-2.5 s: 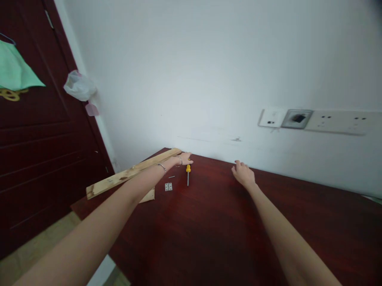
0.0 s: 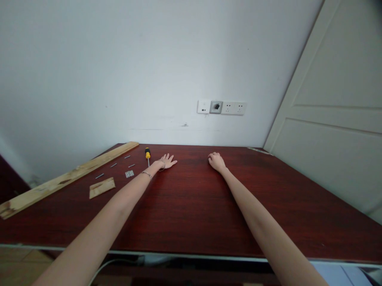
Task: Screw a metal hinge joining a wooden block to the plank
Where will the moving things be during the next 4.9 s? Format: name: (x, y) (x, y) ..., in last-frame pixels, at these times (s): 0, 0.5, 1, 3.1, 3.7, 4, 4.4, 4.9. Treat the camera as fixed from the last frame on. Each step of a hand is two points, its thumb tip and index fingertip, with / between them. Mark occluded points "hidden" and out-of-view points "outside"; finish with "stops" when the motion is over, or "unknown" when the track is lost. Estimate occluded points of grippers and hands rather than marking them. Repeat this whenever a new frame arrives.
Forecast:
long wooden plank: (82, 170) (82, 170) (82, 170) (87, 170) (83, 147) (105, 127) (165, 146) (202, 170)
right hand: (208, 160)/(209, 157) (205, 160)/(206, 157) (205, 160)/(206, 157) (111, 161)/(111, 159) (116, 149)/(111, 143) (132, 144)/(130, 134) (176, 166)/(180, 156) (206, 191)/(215, 188)

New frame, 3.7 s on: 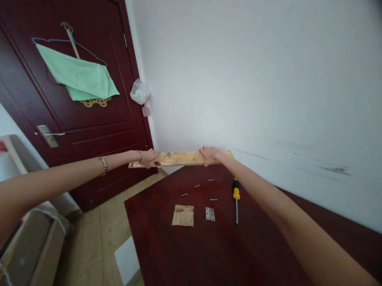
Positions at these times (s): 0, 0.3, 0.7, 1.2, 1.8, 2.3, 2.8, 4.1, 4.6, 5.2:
long wooden plank: (181, 158) (205, 159) (342, 281) hidden hidden hidden hidden hidden hidden hidden
right hand: (203, 164)/(201, 155) (225, 177)/(225, 158) outside/(346, 280) unknown

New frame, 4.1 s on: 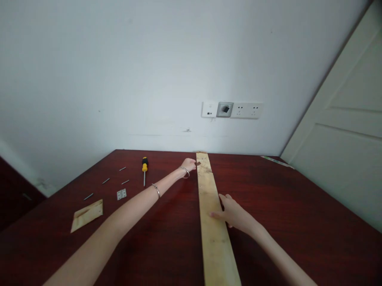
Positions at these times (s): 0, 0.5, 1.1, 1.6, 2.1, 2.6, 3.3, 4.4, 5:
small wooden block: (87, 215) (87, 215) (87, 215) (89, 218) (89, 217) (155, 185) (190, 185) (189, 190) (189, 191)
left hand: (200, 162)/(200, 162) (181, 193)/(186, 182) (78, 231)/(82, 208) (81, 237)/(82, 213) (82, 233)/(85, 215) (147, 194)/(150, 180) (182, 195)/(188, 180) (186, 201)/(188, 186) (186, 202)/(188, 185)
right hand: (211, 212)/(213, 200) (206, 192)/(205, 181) (113, 218)/(109, 196) (100, 221)/(101, 202) (101, 221)/(103, 203) (163, 191)/(163, 176) (193, 194)/(194, 182) (206, 181)/(203, 174) (207, 181)/(203, 175)

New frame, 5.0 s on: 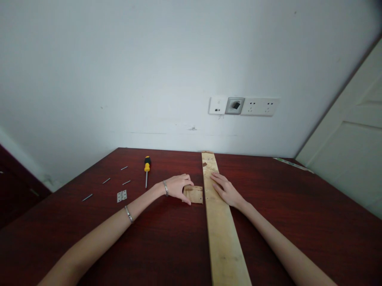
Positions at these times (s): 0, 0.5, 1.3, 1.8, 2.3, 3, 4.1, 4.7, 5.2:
metal hinge: (122, 195) (122, 195) (122, 195) (122, 195) (122, 195) (122, 195) (124, 197) (124, 195) (159, 172)
left hand: (190, 207)/(193, 188) (192, 207)/(192, 188) (192, 206)/(193, 188) (191, 207)/(194, 187) (171, 169)/(173, 164) (121, 203)/(121, 188) (125, 201)/(124, 196) (124, 198)/(123, 192) (158, 178)/(160, 168)
right hand: (214, 184)/(209, 177) (214, 184)/(209, 177) (214, 184)/(209, 177) (214, 185)/(209, 177) (214, 185)/(209, 177) (183, 201)/(177, 198) (178, 236)/(169, 235) (182, 229)/(172, 225) (186, 184)/(185, 171)

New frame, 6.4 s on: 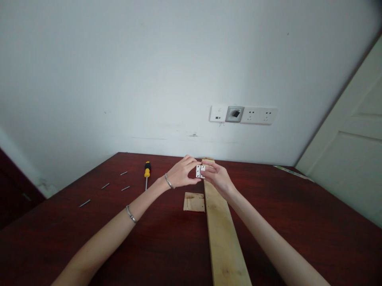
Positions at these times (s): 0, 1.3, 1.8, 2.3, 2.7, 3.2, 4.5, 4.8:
right hand: (200, 172)/(202, 163) (199, 171)/(200, 171) (197, 174)/(198, 171) (196, 175)/(197, 172) (196, 175)/(198, 171) stops

